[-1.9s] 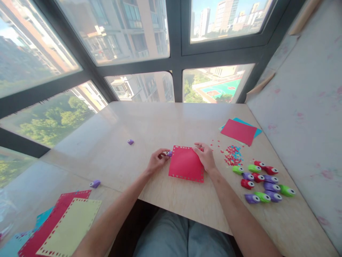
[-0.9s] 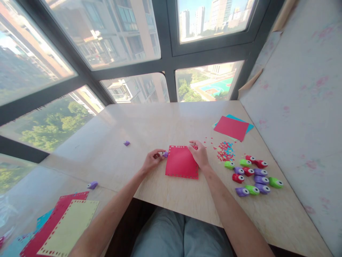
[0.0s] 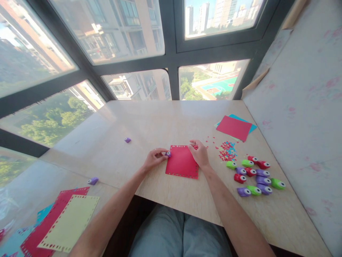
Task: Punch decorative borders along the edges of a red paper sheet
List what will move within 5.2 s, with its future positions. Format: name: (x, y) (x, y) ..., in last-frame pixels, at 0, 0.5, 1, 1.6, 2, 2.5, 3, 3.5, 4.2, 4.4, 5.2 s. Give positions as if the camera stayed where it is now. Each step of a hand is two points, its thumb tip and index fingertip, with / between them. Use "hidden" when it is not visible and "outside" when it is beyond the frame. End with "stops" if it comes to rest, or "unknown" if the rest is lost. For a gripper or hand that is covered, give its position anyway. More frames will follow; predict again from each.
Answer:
left hand: (168, 156)/(168, 152) (169, 158)/(171, 153) (169, 156)/(168, 151) (169, 158)/(170, 155) (169, 159)/(170, 155) (170, 159)/(170, 155) (161, 150)/(158, 156) (171, 152)/(163, 160) (172, 155)/(164, 157) stops
right hand: (190, 145)/(189, 142) (190, 145)/(189, 142) (190, 145)/(194, 140) (190, 151)/(189, 149) (191, 149)/(190, 147) (191, 149)/(190, 147) (191, 149)/(190, 149) (190, 149)/(190, 150) (190, 149)/(192, 152) stops

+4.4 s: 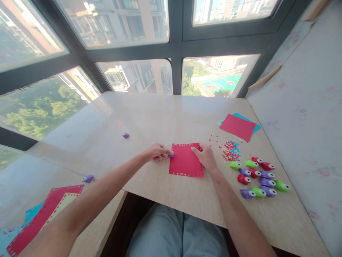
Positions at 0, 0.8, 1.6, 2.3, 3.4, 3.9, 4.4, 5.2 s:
red paper sheet with punched border: (186, 160) (188, 160) (189, 162) (198, 154) hidden hidden (179, 162) (182, 165)
purple craft punch: (171, 155) (171, 155) (163, 149) (163, 148) (230, 176) (235, 165) stops
left hand: (174, 153)/(165, 154) (173, 152)/(166, 154) (165, 150)/(162, 151) (165, 149)/(162, 151) (230, 181)/(227, 178) (233, 167)/(230, 161) (200, 169)/(194, 176) (128, 139)/(121, 133)
right hand: (193, 148)/(193, 149) (194, 147)/(195, 150) (193, 149)/(193, 151) (208, 141)/(209, 146) unknown

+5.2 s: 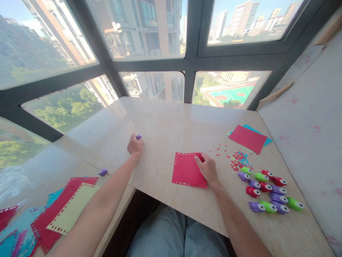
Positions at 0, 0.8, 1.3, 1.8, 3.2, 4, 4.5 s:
red paper sheet with punched border: (190, 169) (190, 170) (190, 170) (199, 163) (192, 166) stops
purple craft punch: (138, 137) (157, 141) (160, 147) (164, 148) (167, 150) (174, 158) (175, 158)
left hand: (140, 140)/(135, 134) (158, 146)/(157, 138) (164, 148)/(164, 144) (166, 150)/(165, 145) (168, 151)/(167, 148) (172, 159)/(175, 156) (173, 160)/(176, 157)
right hand: (197, 156)/(197, 160) (196, 157)/(195, 159) (196, 157)/(195, 159) (210, 151)/(212, 158) (201, 156)/(202, 153) stops

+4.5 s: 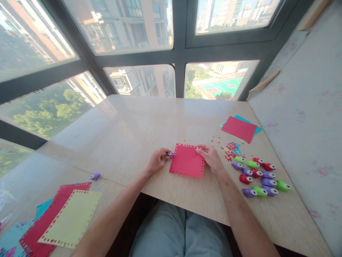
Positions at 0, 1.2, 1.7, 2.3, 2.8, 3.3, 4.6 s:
left hand: (169, 157)/(171, 153) (169, 157)/(171, 154) (170, 157)/(172, 154) (172, 158)/(173, 154) (173, 159)/(174, 155) (169, 153)/(168, 151) (176, 157)/(169, 161)

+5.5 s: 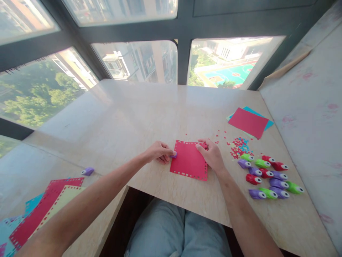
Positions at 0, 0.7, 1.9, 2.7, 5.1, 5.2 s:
red paper sheet with punched border: (190, 160) (189, 160) (198, 155) (209, 145) (187, 158) (186, 158)
purple craft punch: (174, 155) (173, 154) (167, 148) (165, 145) (241, 171) (241, 171)
left hand: (177, 153)/(170, 156) (175, 154)/(168, 155) (169, 151)/(168, 147) (168, 146)/(165, 145) (242, 181)/(247, 181) (234, 186)/(241, 185)
right hand: (198, 145)/(197, 141) (198, 145)/(198, 141) (211, 142)/(212, 138) (229, 139)/(229, 136) (198, 148)/(196, 140) (199, 147)/(198, 139)

